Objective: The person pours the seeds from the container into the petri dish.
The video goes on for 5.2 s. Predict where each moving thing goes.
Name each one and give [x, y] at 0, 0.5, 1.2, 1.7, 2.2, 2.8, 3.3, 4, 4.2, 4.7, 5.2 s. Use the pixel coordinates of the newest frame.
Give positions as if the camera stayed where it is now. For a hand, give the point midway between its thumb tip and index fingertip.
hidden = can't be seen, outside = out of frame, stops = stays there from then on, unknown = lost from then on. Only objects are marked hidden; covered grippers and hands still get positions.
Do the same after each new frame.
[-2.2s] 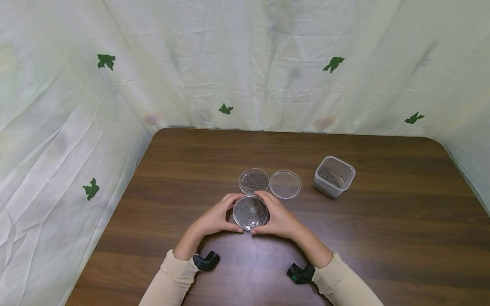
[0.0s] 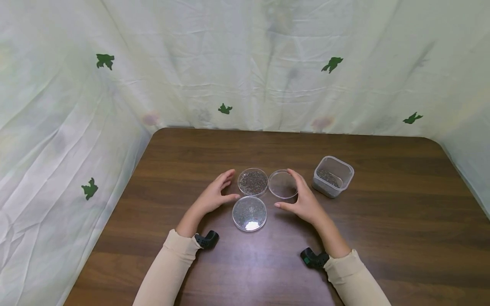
clear round petri dish lid: [284, 184] [284, 184] [284, 184] [283, 183] [282, 183] [278, 180] [275, 178] [272, 177] [271, 177] [261, 175] [255, 178]
right hand: [275, 186] [279, 185] [278, 184] [279, 182] [277, 180] [271, 176] [265, 176] [265, 175] [264, 175] [256, 176] [251, 179]

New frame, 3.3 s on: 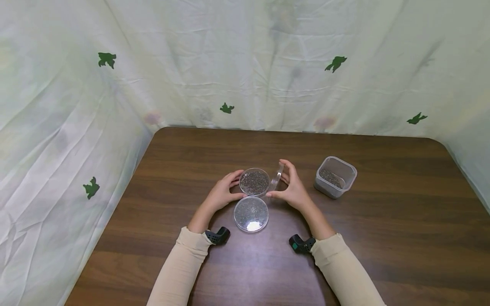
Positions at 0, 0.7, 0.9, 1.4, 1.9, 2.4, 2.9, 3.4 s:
clear round petri dish lid: [277, 178] [274, 178] [273, 177] [263, 175] [257, 178] [255, 180] stops
right hand: [267, 176] [267, 175] [266, 175] [258, 176] [252, 179] [250, 181] stops

